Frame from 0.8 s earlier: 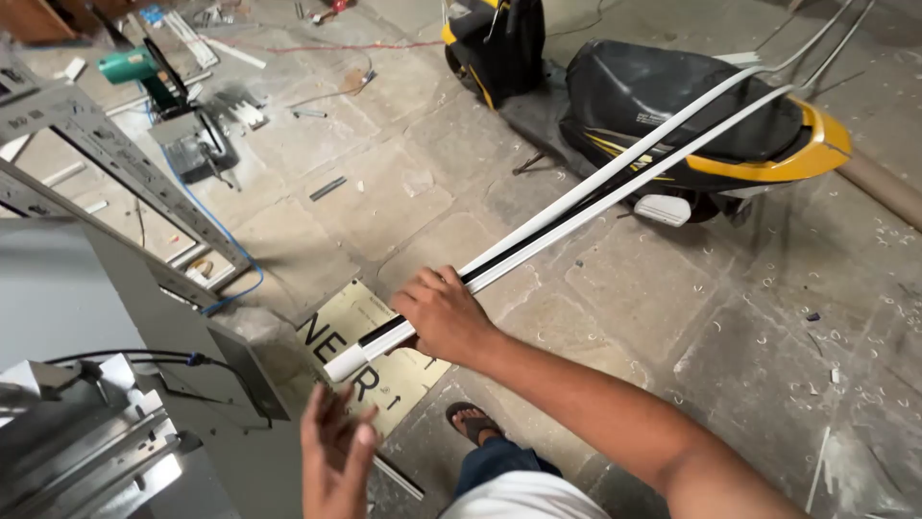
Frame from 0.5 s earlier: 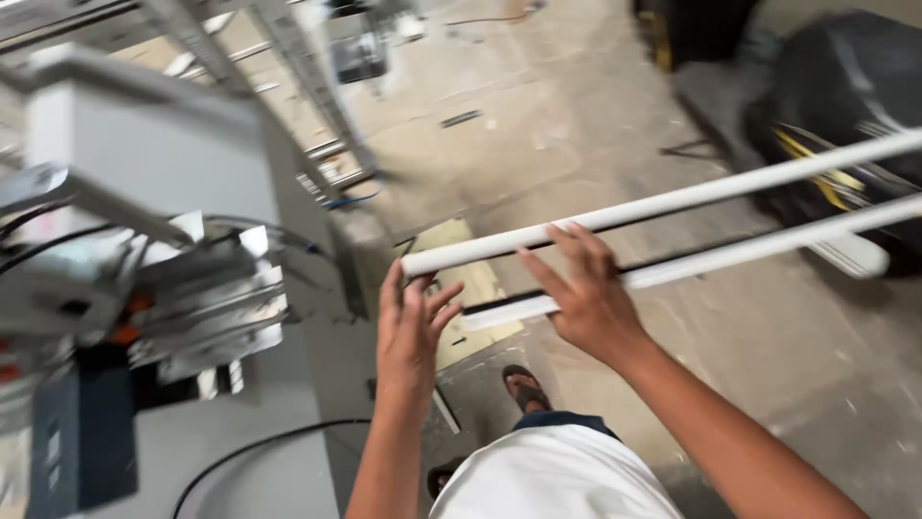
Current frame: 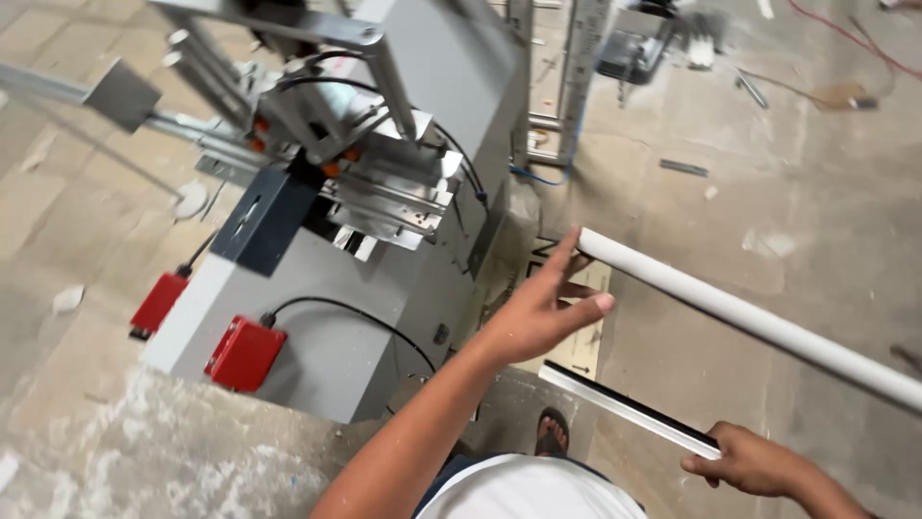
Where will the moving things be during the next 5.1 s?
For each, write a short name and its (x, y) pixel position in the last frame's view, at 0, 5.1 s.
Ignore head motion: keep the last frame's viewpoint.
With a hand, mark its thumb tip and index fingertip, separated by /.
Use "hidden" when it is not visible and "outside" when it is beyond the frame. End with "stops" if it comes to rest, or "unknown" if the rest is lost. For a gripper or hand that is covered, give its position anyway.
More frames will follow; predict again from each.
long white PVC strip with black gasket: (670, 428) (438, 222)
left hand: (607, 304)/(566, 229) (357, 186)/(333, 197)

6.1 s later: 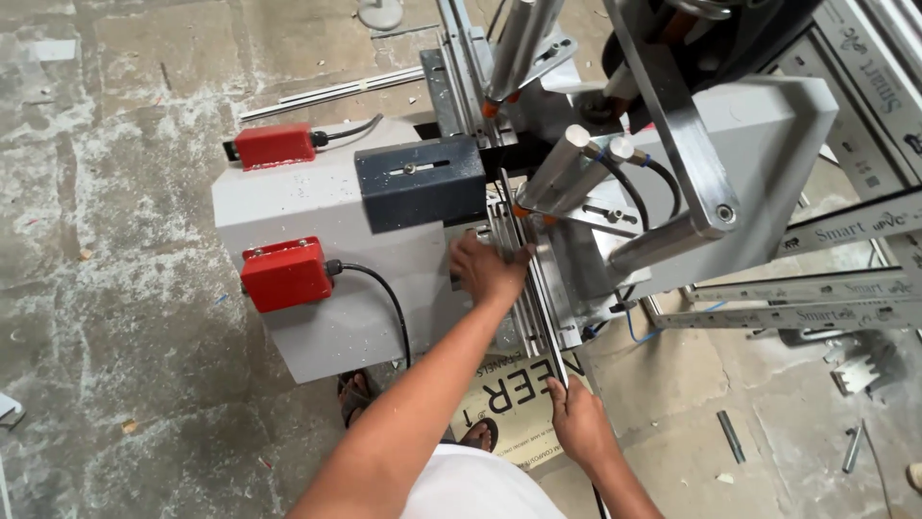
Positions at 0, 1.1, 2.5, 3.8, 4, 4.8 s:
long white PVC strip with black gasket: (552, 339) (541, 314) (527, 269) (527, 281) stops
left hand: (529, 245)/(485, 227) (527, 239)/(456, 243) (404, 203)/(405, 195) (259, 297)/(236, 280) (262, 304)/(239, 282) (265, 301)/(246, 287)
right hand: (552, 379)/(560, 394) (547, 377)/(556, 397) (528, 304)/(527, 272) (518, 297)/(533, 278) stops

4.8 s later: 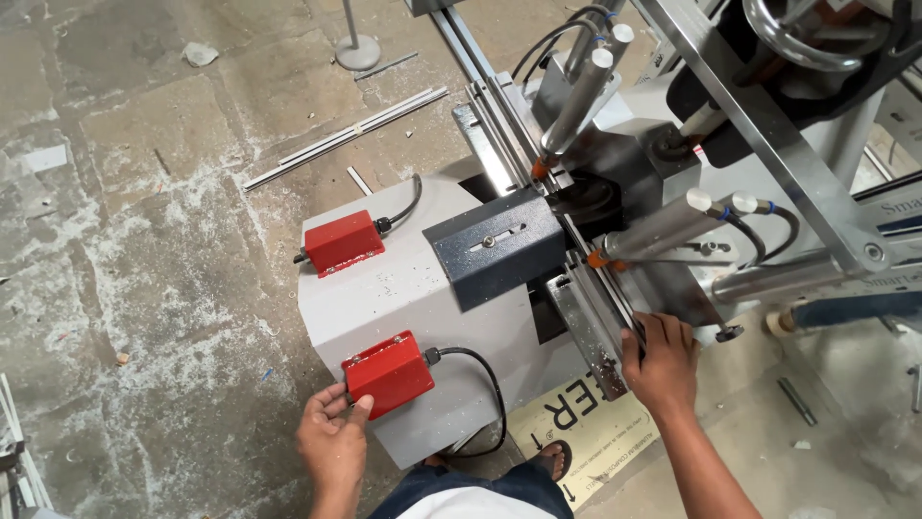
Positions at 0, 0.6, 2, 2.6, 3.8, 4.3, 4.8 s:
long white PVC strip with black gasket: (631, 320) (629, 316) (633, 323) (632, 326) (688, 431) (697, 428) (649, 393)
left hand: (367, 399)/(341, 387) (365, 397)/(341, 386) (293, 256)/(291, 243) (291, 256)/(289, 246) (570, 218)/(566, 219) (573, 228)/(572, 213) (564, 269)/(575, 239)
right hand: (628, 335)/(637, 316) (626, 334)/(636, 318) (629, 334)/(638, 319) (627, 334)/(635, 320) (634, 339)/(641, 326) (652, 374)/(677, 364) (672, 473)/(688, 474)

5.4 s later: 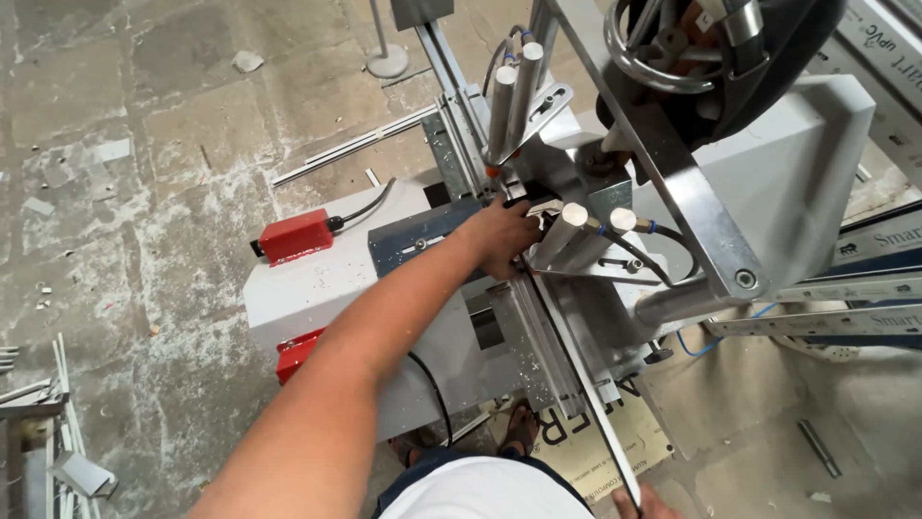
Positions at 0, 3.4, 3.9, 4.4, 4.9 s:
long white PVC strip with black gasket: (588, 389) (535, 257) (534, 258) (534, 261) (546, 273)
left hand: (525, 278)/(536, 242) (490, 159)/(468, 145) (485, 156)/(449, 144) (491, 157)/(442, 150) (498, 158)/(435, 155)

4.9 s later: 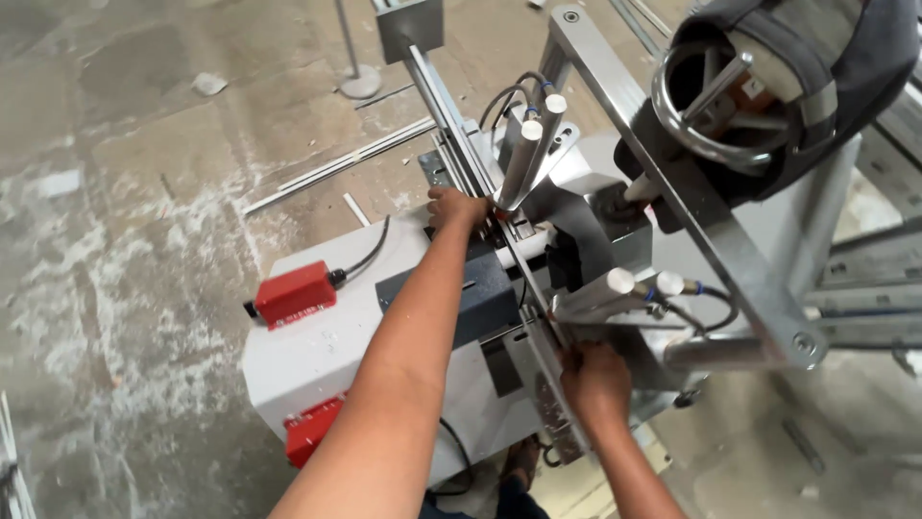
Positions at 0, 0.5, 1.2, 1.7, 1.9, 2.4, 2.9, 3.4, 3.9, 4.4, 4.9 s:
long white PVC strip with black gasket: (547, 320) (572, 355) (570, 356) stops
left hand: (494, 199)/(428, 193) (262, 291)/(256, 281) (238, 336)/(240, 327) (313, 445)/(296, 431) (310, 447)/(295, 434) (310, 445)/(298, 441) (307, 442)/(298, 443) (308, 443)/(299, 444) (341, 517)/(346, 515) outside outside
right hand: (566, 351)/(573, 353) (565, 363)/(582, 361) (560, 362)/(594, 363) (558, 356)/(591, 358) (556, 359)/(589, 360) (554, 360)/(588, 362) (554, 361)/(587, 364) stops

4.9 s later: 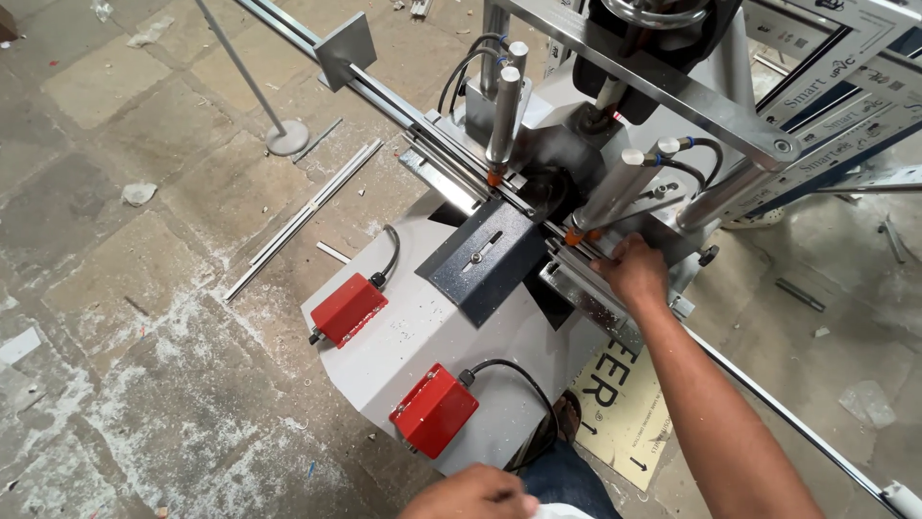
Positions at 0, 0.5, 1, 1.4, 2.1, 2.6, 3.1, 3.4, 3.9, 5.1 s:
long white PVC strip with black gasket: (594, 257) (597, 255) (602, 256) (607, 259) (597, 258) (573, 235) (545, 215) (547, 214) (550, 223) (555, 345)
left hand: (530, 499)/(503, 516) (316, 339)/(312, 327) (316, 289)/(316, 295) (452, 173)/(457, 153) (456, 158)/(461, 155) (455, 158)/(462, 149) (472, 154)/(469, 144) (473, 150)/(470, 140) (473, 157)/(474, 148) (490, 255)/(497, 250)
right hand: (593, 266)/(620, 258) (595, 265)/(623, 258) (599, 264)/(623, 258) (600, 264)/(617, 263) (604, 266)/(616, 269) (540, 225)/(546, 220) (528, 212)/(540, 208) (532, 212)/(540, 209) (497, 211)/(525, 189) (237, 449)/(249, 474)

